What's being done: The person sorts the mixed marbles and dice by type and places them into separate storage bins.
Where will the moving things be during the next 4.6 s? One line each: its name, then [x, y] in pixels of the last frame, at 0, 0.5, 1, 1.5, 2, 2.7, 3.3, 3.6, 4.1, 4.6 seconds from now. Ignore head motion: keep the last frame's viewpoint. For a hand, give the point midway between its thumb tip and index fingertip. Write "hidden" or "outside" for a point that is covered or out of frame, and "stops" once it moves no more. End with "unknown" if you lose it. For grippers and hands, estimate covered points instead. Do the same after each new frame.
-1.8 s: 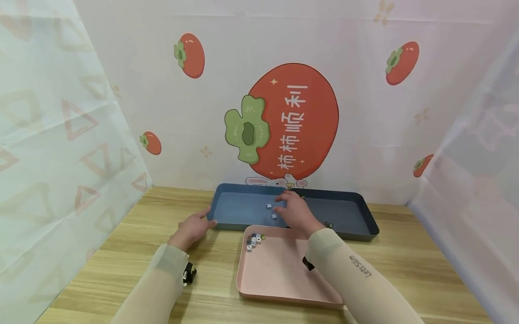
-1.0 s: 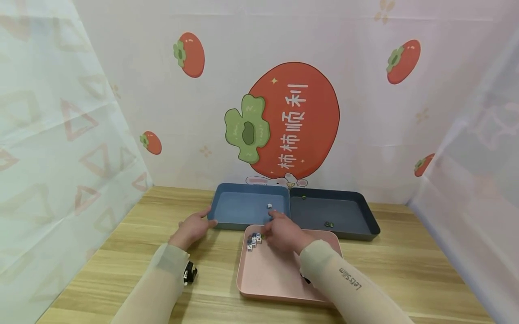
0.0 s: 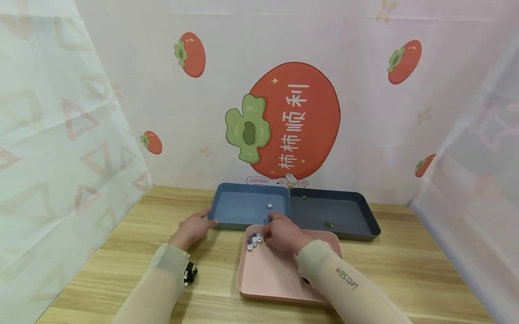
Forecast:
green glass marble: [264, 238] [290, 218] [315, 199] [342, 203] [351, 210] [339, 213] [317, 221] hidden hidden hidden
right hand: [264, 242] [270, 230] [315, 200] [342, 204] [350, 210] [339, 215] [337, 202] [320, 197] [264, 241] [261, 244]

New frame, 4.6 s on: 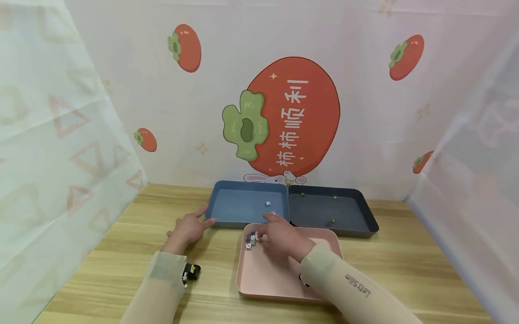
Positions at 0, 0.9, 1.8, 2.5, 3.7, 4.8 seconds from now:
white die: [258, 238] hidden [265, 244] [280, 209] hidden hidden
right hand: [260, 244] [266, 246] [265, 246] [279, 211] [259, 229] [261, 250]

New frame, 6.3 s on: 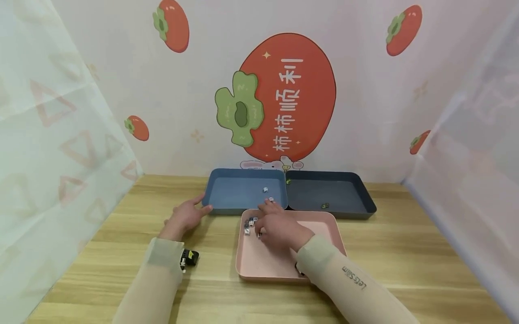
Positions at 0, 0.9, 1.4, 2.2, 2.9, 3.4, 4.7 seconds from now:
white die: [259, 235] [267, 229] [271, 226] [276, 192] hidden hidden hidden
right hand: [260, 238] [266, 240] [272, 233] [276, 194] [266, 196] [249, 231] [252, 241]

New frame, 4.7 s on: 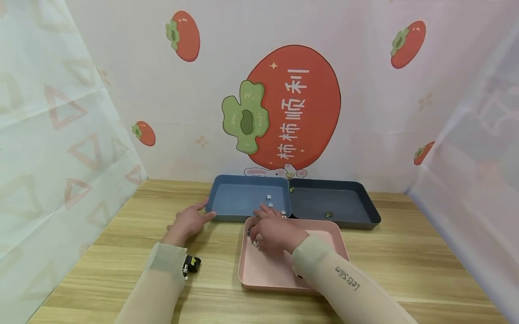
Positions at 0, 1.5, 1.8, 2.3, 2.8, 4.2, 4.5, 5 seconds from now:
white die: [255, 242] [279, 212] [279, 212] hidden hidden hidden hidden hidden
white die: [259, 227] [259, 227] [259, 227] [259, 227] hidden [264, 237] [269, 220] [277, 193]
right hand: [256, 247] [282, 194] [284, 194] [266, 201] [259, 227] [264, 239] [262, 228] [277, 195]

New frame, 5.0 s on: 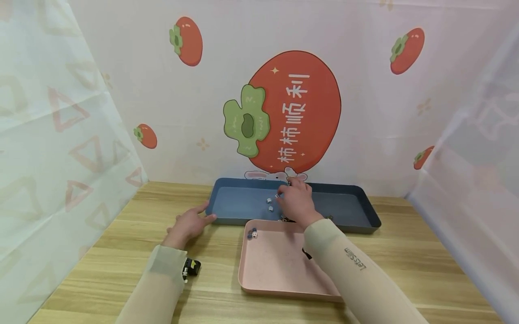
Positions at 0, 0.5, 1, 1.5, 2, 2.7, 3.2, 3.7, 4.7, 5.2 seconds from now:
white die: [277, 196] [282, 211] stops
white die: [255, 234] [255, 234] [255, 234] [255, 234] [256, 236] [257, 237] [261, 214] [272, 215] hidden hidden
right hand: [278, 198] [284, 191] [271, 199] [256, 234] [260, 239] [257, 241] [261, 218] [277, 202] [257, 230] [256, 232]

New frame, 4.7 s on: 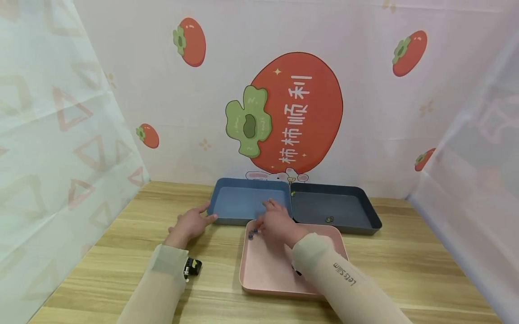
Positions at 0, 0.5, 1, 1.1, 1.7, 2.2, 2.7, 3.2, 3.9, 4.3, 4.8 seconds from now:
blue glass marble: [255, 231] [257, 231] [261, 233] [260, 232] [291, 193] [309, 197] hidden hidden hidden hidden hidden
right hand: [258, 231] [257, 232] [260, 237] [259, 235] [291, 196] [311, 196] [306, 192] [295, 193] [263, 228] [255, 233] [256, 237]

